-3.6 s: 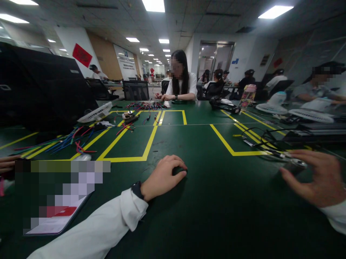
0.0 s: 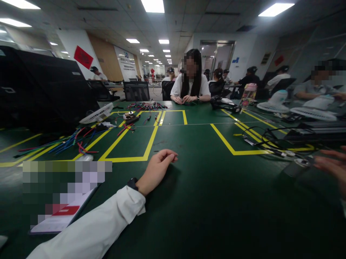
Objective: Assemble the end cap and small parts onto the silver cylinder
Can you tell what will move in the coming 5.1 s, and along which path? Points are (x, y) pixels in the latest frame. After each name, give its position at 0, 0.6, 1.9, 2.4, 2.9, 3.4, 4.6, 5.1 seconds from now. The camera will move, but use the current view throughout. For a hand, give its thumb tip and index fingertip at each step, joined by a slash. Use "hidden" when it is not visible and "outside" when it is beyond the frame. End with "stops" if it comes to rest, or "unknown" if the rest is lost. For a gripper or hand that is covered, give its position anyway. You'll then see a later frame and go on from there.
silver metal cylinder: (296, 168) (232, 160) (207, 147) (201, 156) (191, 170) (193, 172) (217, 157) (290, 161)
thin dark pin: hidden hidden hidden hidden hidden (169, 165) (156, 151) (155, 151)
left hand: (174, 154)/(176, 156) (163, 158)/(165, 159) (173, 163)/(175, 159) (174, 163)/(176, 157) (195, 172)/(194, 167) (181, 167)/(186, 164) (146, 149)/(152, 150) (146, 149)/(151, 149)
right hand: (303, 160)/(333, 147) (233, 166)/(233, 150) (211, 142)/(202, 145) (205, 162)/(199, 140) (188, 181)/(193, 163) (192, 184)/(194, 164) (219, 164)/(218, 150) (288, 164)/(299, 159)

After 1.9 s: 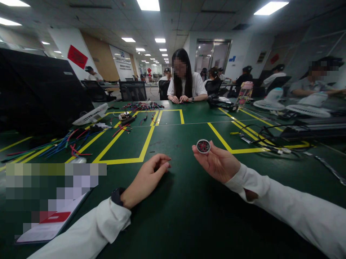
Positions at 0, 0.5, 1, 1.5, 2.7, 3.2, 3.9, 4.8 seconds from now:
silver metal cylinder: (203, 147) (197, 156) (187, 170) (190, 172) (214, 156) (287, 158) (289, 160) (289, 160)
thin dark pin: hidden hidden hidden (165, 166) (151, 152) stops
left hand: (169, 163)/(171, 160) (170, 164)/(172, 158) (191, 173)/(190, 167) (177, 167)/(182, 164) (141, 150)/(147, 151) (141, 150)/(146, 150) (142, 150)/(147, 151) (144, 150)/(148, 151)
right hand: (207, 141)/(198, 144) (201, 162)/(195, 140) (184, 182)/(189, 163) (189, 184)/(190, 164) (216, 163)/(215, 149) (284, 161)/(296, 156) (182, 171)/(182, 171) (291, 155)/(292, 151)

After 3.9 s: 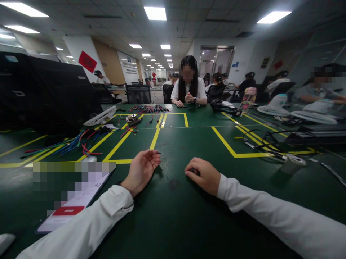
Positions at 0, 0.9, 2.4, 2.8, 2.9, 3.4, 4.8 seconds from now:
silver metal cylinder: (292, 165) (292, 165) (292, 166) (291, 166) (291, 166) (252, 158) (194, 169)
left hand: (150, 151)/(155, 152) (153, 151)/(157, 152) (152, 151)/(157, 152) (152, 151)/(157, 152) (152, 151)/(157, 152) (154, 151)/(159, 153) (196, 165)/(197, 164)
right hand: (188, 172)/(187, 172) (295, 160)/(297, 157) (299, 155)/(293, 155) (292, 158)/(312, 144) (286, 163)/(307, 145) (251, 160)/(252, 146) (194, 181)/(192, 165)

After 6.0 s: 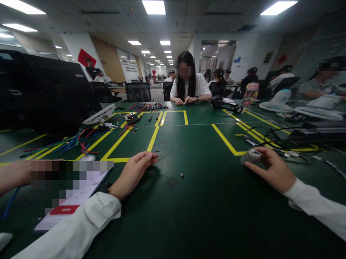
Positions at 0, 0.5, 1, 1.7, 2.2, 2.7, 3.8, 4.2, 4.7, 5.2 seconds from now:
silver metal cylinder: (250, 157) (295, 162) (294, 163) (294, 163) (294, 163) (294, 163) (296, 163) (239, 154) (193, 179) (183, 171)
left hand: (153, 155)/(157, 155) (153, 154)/(157, 156) (154, 155)/(158, 156) (154, 155)/(157, 157) (155, 155)/(158, 157) (155, 156)/(158, 157) (156, 157)/(159, 158) (164, 161)/(165, 163) (189, 192)/(188, 172) (186, 174)/(183, 166)
right hand: (248, 165)/(251, 151) (289, 164)/(303, 158) (287, 161)/(302, 152) (195, 165)/(193, 164) (291, 155)/(294, 154) (301, 159)/(300, 156) (291, 169)/(298, 156) (240, 160)/(246, 148) (196, 169)/(185, 175) (193, 182)/(183, 179)

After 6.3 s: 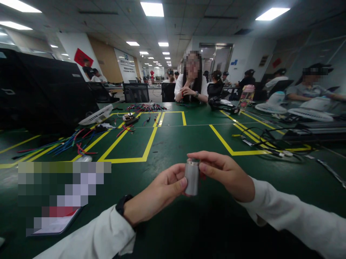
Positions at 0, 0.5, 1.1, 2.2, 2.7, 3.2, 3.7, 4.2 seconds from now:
silver metal cylinder: (192, 177) (191, 168) (190, 175) (190, 171) (281, 160) (287, 161) stops
left hand: (192, 182)/(198, 172) (189, 170)/(189, 161) (183, 181)/(190, 163) (165, 166)/(168, 160) (161, 165)/(164, 161) (146, 162)/(148, 161) (148, 163)/(151, 163) (149, 164)/(152, 162)
right hand: (201, 167)/(189, 157) (193, 178)/(190, 155) (193, 169)/(192, 166) (190, 178)/(189, 164) (279, 163)/(282, 155) (285, 165)/(296, 148) (205, 176)/(202, 173) (204, 182)/(198, 176)

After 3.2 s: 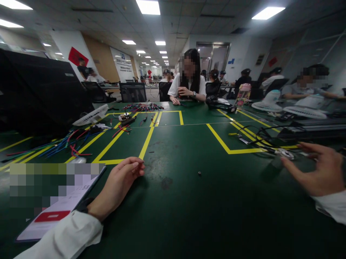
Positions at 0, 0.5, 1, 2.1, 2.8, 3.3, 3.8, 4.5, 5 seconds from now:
silver metal cylinder: (281, 158) (281, 158) (281, 158) (281, 159) (281, 158) (280, 159) (280, 159) (201, 171) (187, 173)
left hand: (141, 162)/(144, 161) (143, 164)/(146, 163) (144, 165)/(147, 163) (144, 164)/(147, 163) (143, 164)/(147, 163) (144, 165)/(147, 164) (144, 166)/(148, 165) (152, 170)/(154, 168) (192, 181)/(192, 169)
right hand: (280, 163)/(291, 145) (201, 175)/(199, 172) (200, 181)/(193, 175) (288, 150)/(290, 150) (289, 155)/(286, 152) (282, 152)/(277, 147) (277, 157)/(315, 135) (202, 159)/(195, 162) (189, 161)/(176, 172)

